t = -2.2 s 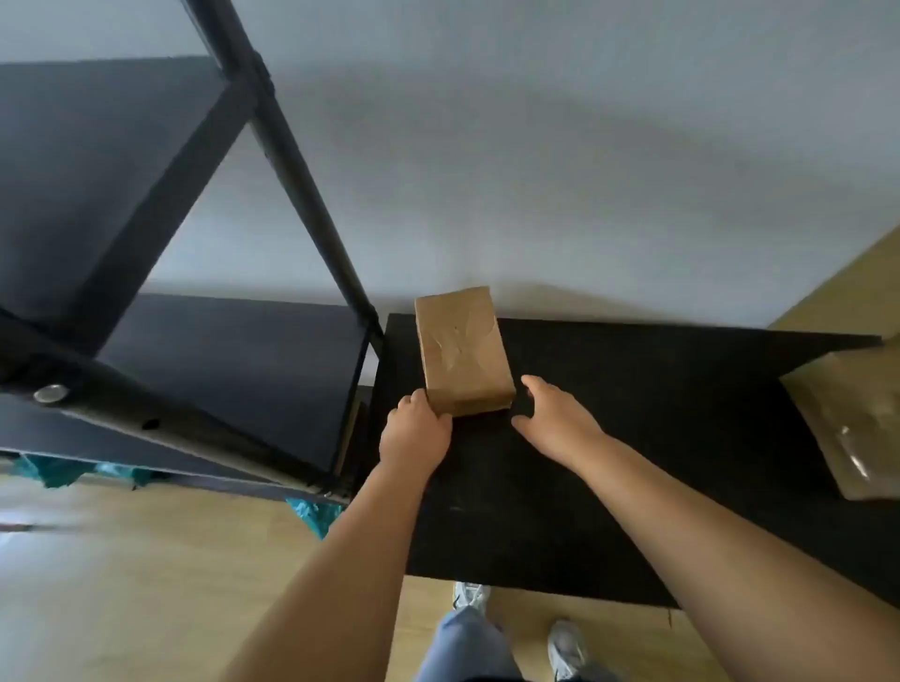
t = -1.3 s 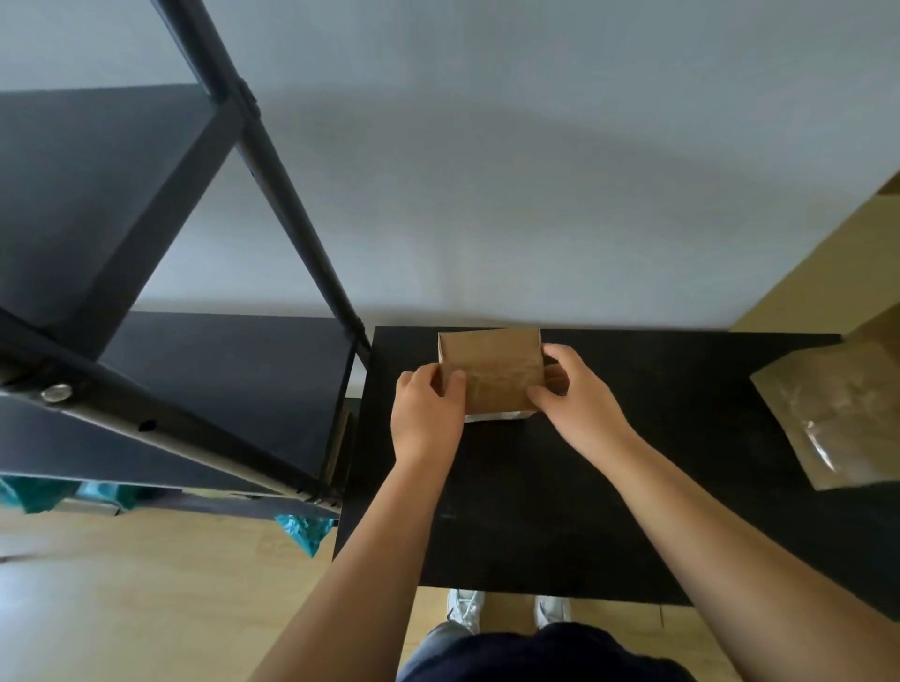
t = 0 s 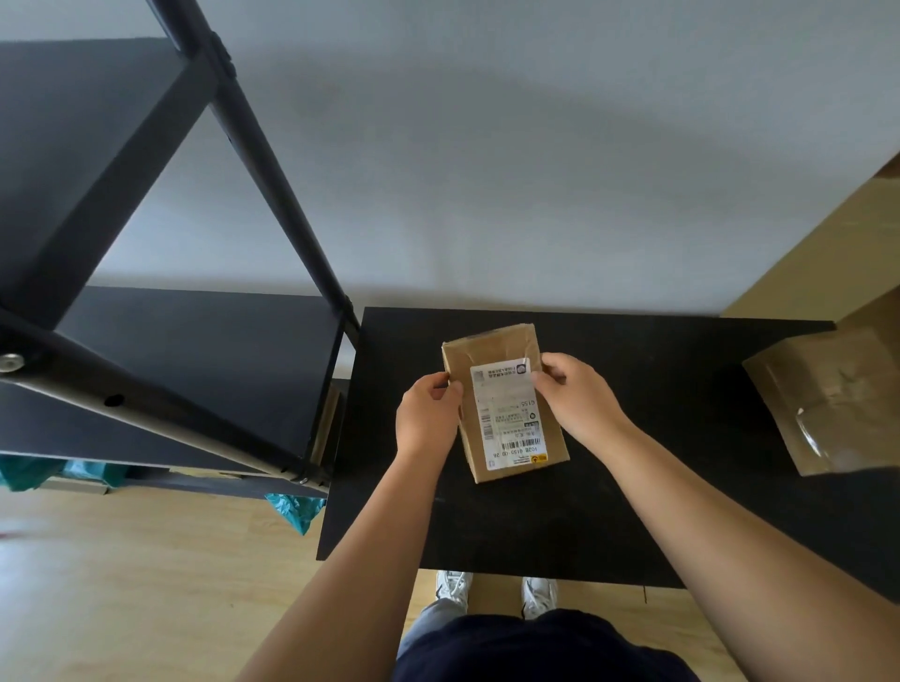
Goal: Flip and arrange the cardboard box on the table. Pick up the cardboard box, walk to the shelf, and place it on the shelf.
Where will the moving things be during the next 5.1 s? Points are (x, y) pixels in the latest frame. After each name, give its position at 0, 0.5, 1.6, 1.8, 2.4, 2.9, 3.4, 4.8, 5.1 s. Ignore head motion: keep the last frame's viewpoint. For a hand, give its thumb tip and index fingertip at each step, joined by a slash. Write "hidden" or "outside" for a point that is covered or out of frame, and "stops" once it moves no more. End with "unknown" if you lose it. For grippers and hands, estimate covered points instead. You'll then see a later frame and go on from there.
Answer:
small cardboard box with shipping label: (505, 402) (504, 408) (496, 397) (500, 400) (507, 410) (508, 425) (505, 424) (529, 259) (510, 270)
left hand: (457, 381)/(447, 369) (464, 413)/(473, 363) (489, 397)/(466, 392) (466, 395)/(469, 346) (483, 412)/(453, 386) (476, 423)/(458, 422) (478, 423)/(477, 424) (473, 296)/(444, 240) (453, 303)/(432, 254)
right hand: (532, 369)/(530, 358) (530, 426)/(547, 391) (538, 427)/(538, 396) (538, 432)/(538, 399) (530, 428)/(543, 393) (526, 430)/(554, 372) (533, 430)/(544, 419) (570, 298)/(610, 237) (546, 312)/(589, 251)

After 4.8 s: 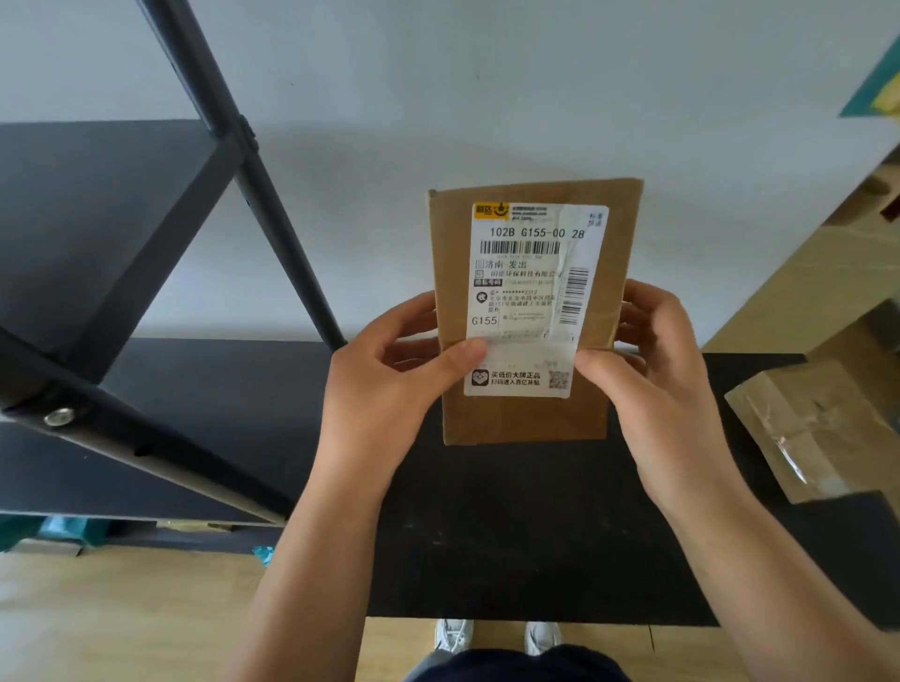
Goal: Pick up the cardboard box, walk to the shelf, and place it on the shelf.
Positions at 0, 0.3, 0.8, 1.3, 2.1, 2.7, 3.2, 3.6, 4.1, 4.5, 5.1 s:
small cardboard box with shipping label: (530, 309) (513, 319) (465, 423) outside outside outside outside outside outside outside outside
left hand: (483, 344)/(452, 293) (465, 350)/(441, 305) (431, 440)/(405, 407) outside outside outside outside outside outside outside outside
right hand: (568, 343)/(599, 289) (547, 356)/(581, 301) (486, 458)/(527, 396) outside/(411, 635) outside outside outside outside outside outside outside

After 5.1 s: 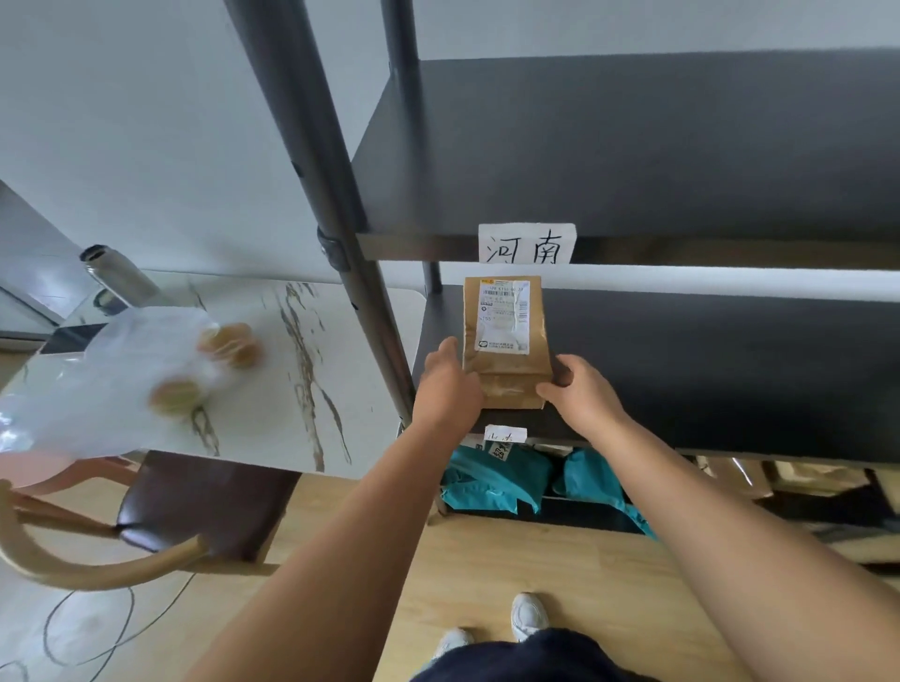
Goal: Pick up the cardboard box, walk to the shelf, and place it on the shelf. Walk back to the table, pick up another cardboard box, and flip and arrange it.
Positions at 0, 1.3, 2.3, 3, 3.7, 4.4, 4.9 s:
left hand: (462, 378)/(454, 345) outside outside outside outside outside outside
right hand: (536, 385)/(556, 358) outside outside outside outside outside outside

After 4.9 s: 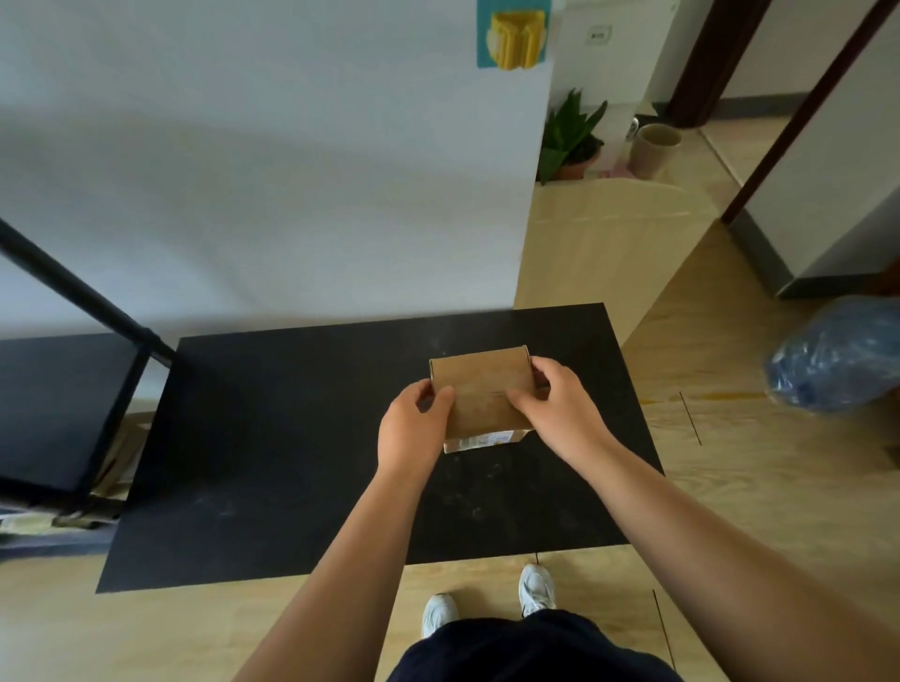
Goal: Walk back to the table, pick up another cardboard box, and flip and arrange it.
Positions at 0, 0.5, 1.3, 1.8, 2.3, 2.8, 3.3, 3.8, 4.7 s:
small cardboard box with shipping label: (484, 397) (486, 386) (472, 411) (465, 423) (461, 401) (482, 415) (485, 430) (484, 434) (450, 326)
left hand: (447, 384)/(429, 374) (463, 413)/(461, 393) (443, 426)/(430, 419) (427, 432)/(426, 391) (435, 428)/(427, 403) (435, 419)/(437, 391) (437, 430)/(431, 423) (446, 443)/(439, 429) (393, 355)/(372, 333)
right hand: (510, 384)/(529, 351) (510, 410)/(527, 387) (494, 435)/(502, 380) (499, 450)/(495, 381) (502, 425)/(501, 387) (504, 439)/(493, 425) (516, 434)/(515, 391) (509, 443)/(518, 428) (475, 345)/(493, 317)

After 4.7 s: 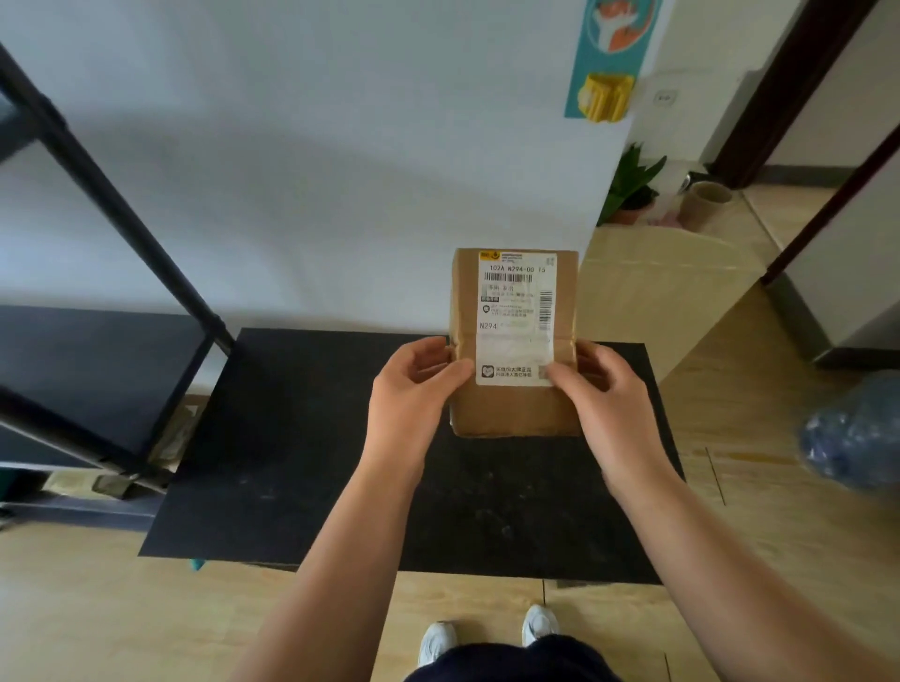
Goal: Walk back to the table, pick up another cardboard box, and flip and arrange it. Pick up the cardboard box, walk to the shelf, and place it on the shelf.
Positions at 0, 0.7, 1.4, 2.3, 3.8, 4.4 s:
small cardboard box with shipping label: (513, 342) (459, 389) (231, 621) outside outside outside
left hand: (469, 359)/(449, 337) (406, 396)/(393, 366) (144, 670)/(151, 640) outside outside outside
right hand: (546, 358)/(561, 336) (493, 416)/(520, 378) (281, 626)/(302, 564) outside outside outside

